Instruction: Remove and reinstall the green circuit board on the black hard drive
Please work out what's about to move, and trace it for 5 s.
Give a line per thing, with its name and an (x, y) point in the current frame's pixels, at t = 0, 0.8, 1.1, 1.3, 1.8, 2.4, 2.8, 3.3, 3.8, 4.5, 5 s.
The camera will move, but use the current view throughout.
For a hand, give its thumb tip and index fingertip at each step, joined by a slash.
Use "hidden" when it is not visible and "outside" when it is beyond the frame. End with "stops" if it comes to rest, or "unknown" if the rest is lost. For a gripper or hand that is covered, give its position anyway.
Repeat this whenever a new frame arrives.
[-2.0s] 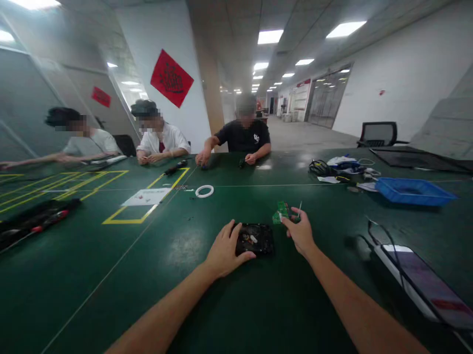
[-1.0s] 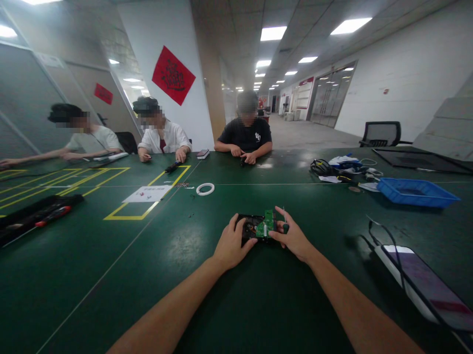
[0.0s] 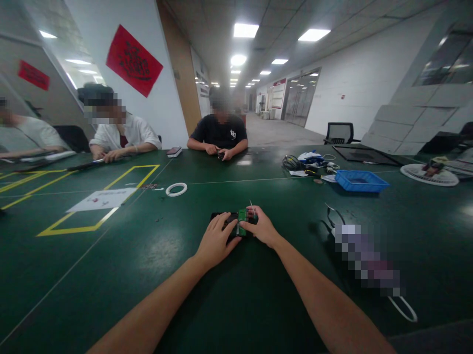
black hard drive: (231, 224) (225, 224) (224, 222) (225, 221) (226, 220) (226, 217) (227, 216) (226, 221) stops
small dark-handled screwdriver: (254, 215) (254, 215) (257, 215) (257, 216) (260, 216) (269, 221) (263, 215) (258, 215) stops
left hand: (238, 237)/(239, 219) (220, 227)/(212, 210) (224, 232)/(215, 211) (225, 233)/(216, 211) (224, 233)/(215, 211) (223, 238)/(211, 213) (223, 232)/(213, 209) (227, 238)/(216, 212) (241, 244)/(244, 225) (233, 235)/(236, 232) (171, 211)/(172, 205)
right hand: (241, 222)/(246, 209) (242, 220)/(246, 209) (244, 218)/(247, 209) (245, 218)/(246, 210) (248, 218)/(249, 210) (255, 216)/(255, 214) (251, 216)/(251, 212) (248, 217)/(247, 213) (245, 218)/(248, 212) stops

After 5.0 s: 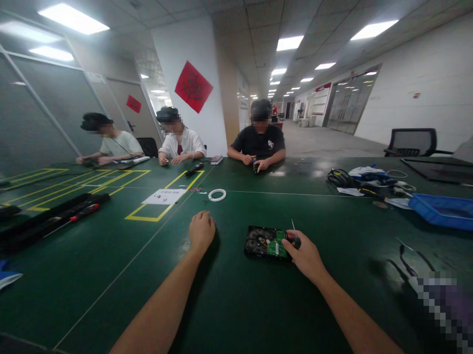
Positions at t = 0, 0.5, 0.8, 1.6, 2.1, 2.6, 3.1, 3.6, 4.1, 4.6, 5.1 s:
small dark-handled screwdriver: (296, 238) (297, 238) (297, 238) (297, 238) (308, 234) (300, 240) (305, 237) (291, 228) (280, 230) (280, 232) (283, 237)
tiny screw: hidden hidden hidden hidden (260, 224) (281, 234) (289, 233) hidden hidden hidden hidden
left hand: (213, 217)/(214, 212) (202, 227)/(208, 225) (199, 224)/(206, 222) (206, 221)/(212, 218) (258, 224)/(261, 223) (281, 232)/(280, 232) (277, 235)/(279, 232) (281, 263)/(278, 236) stops
right hand: (285, 238)/(286, 231) (287, 238)/(287, 233) (287, 239)/(287, 232) (286, 238)/(287, 232) (293, 230)/(291, 230) (286, 237)/(282, 235) (293, 234)/(291, 236) (285, 229)/(285, 231) (281, 231)/(281, 232) stops

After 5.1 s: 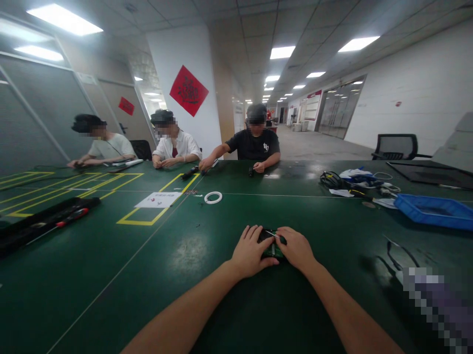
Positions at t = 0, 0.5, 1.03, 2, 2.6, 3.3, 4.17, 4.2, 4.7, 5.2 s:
small dark-handled screwdriver: (279, 237) (281, 237) (285, 238) (303, 226) (309, 225) (302, 223) (294, 223) stops
right hand: (278, 235)/(275, 234) (277, 234)/(275, 235) (280, 235)/(278, 236) (299, 227)/(298, 220) (302, 222)/(309, 213) (299, 225)/(307, 206) (289, 227)/(297, 210) stops

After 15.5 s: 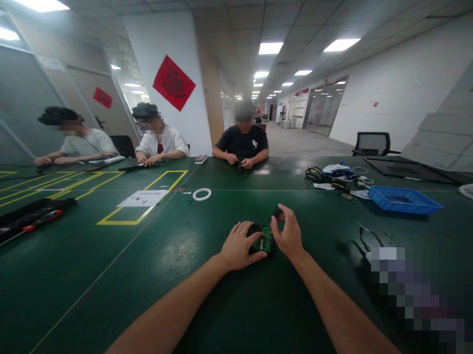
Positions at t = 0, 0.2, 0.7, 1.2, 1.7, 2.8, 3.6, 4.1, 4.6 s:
small dark-handled screwdriver: (277, 213) (276, 214) (275, 212) (276, 213) (278, 213) (293, 212) (293, 215) (284, 222) (277, 226)
tiny screw: hidden hidden hidden hidden hidden hidden hidden (223, 216) (234, 218)
left hand: (265, 256)/(264, 234) (265, 256)/(264, 234) (265, 256)/(264, 233) (265, 257)/(264, 233) (264, 247)/(259, 227) (188, 220)/(186, 218) (219, 216)/(222, 215) (219, 219)/(225, 217) (232, 218)/(235, 216)
right hand: (274, 218)/(279, 204) (272, 217)/(279, 204) (272, 217)/(278, 203) (273, 216)/(279, 204) (273, 218)/(284, 203) (289, 214)/(296, 202) (289, 215)/(292, 204) (278, 217)/(280, 220) (272, 220)/(270, 218)

